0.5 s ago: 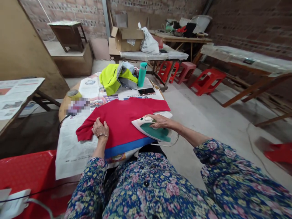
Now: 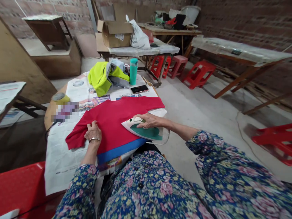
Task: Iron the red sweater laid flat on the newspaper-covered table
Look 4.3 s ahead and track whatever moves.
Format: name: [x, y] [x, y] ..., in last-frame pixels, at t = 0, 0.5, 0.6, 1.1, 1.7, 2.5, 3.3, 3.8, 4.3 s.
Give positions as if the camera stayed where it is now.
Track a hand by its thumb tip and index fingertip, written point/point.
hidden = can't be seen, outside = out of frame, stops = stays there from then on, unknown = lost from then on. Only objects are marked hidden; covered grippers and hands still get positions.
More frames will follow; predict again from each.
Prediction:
white and teal clothes iron: [144, 128] [121, 137] [126, 138] [151, 122] [152, 109] [140, 105] [115, 102] [113, 121] [123, 144]
left hand: [95, 125]/[96, 122] [91, 127]/[91, 125] [90, 128]/[90, 126] [118, 123]/[119, 115] [129, 119]/[130, 113] [136, 128]/[136, 121] [142, 133]/[142, 124] [122, 151]/[125, 143] [91, 161]/[95, 156]
right hand: [136, 128]/[131, 121] [109, 139]/[108, 130] [115, 139]/[114, 131] [143, 114]/[143, 108] [147, 98]/[148, 98] [134, 100]/[132, 96] [106, 101]/[107, 96] [105, 122]/[107, 118] [116, 150]/[113, 144]

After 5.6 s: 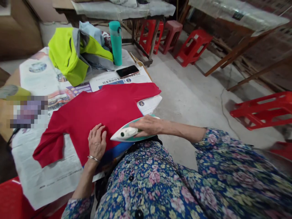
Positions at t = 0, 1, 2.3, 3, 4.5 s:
white and teal clothes iron: [136, 131] [127, 94] [116, 110] [103, 112] [107, 128]
left hand: [104, 131]/[104, 127] [127, 137]/[132, 130] [136, 149]/[139, 137] [135, 149]/[139, 136] [124, 153]/[125, 145]
right hand: [132, 137]/[129, 131] [117, 89]/[118, 84] [106, 100]/[109, 96] [85, 108]/[87, 102] [100, 135]/[91, 130]

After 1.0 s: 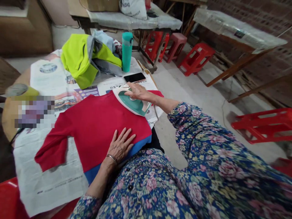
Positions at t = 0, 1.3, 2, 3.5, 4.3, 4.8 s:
white and teal clothes iron: [133, 100] [122, 115] [109, 116] [112, 133] [130, 135] [130, 134]
left hand: [130, 143]/[135, 136] [138, 156]/[141, 144] [137, 156]/[141, 143] [126, 160]/[128, 151] [101, 103]/[99, 95] [110, 97]/[107, 97]
right hand: [124, 94]/[125, 90] [113, 105]/[116, 101] [91, 111]/[94, 105] [105, 140]/[96, 134] [130, 136]/[120, 131] [121, 148]/[122, 135]

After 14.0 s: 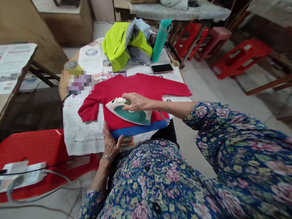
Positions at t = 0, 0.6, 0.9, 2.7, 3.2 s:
white and teal clothes iron: [130, 111] [145, 127] [166, 120] [169, 89] [166, 108]
left hand: [121, 135]/[103, 123] [111, 127]/[103, 117] [130, 115]/[125, 107] [134, 118]/[128, 108] [137, 122]/[129, 108]
right hand: [123, 109]/[122, 104] [145, 129]/[137, 125] [165, 120]/[158, 113] [166, 80]/[166, 80] [162, 104]/[157, 95]

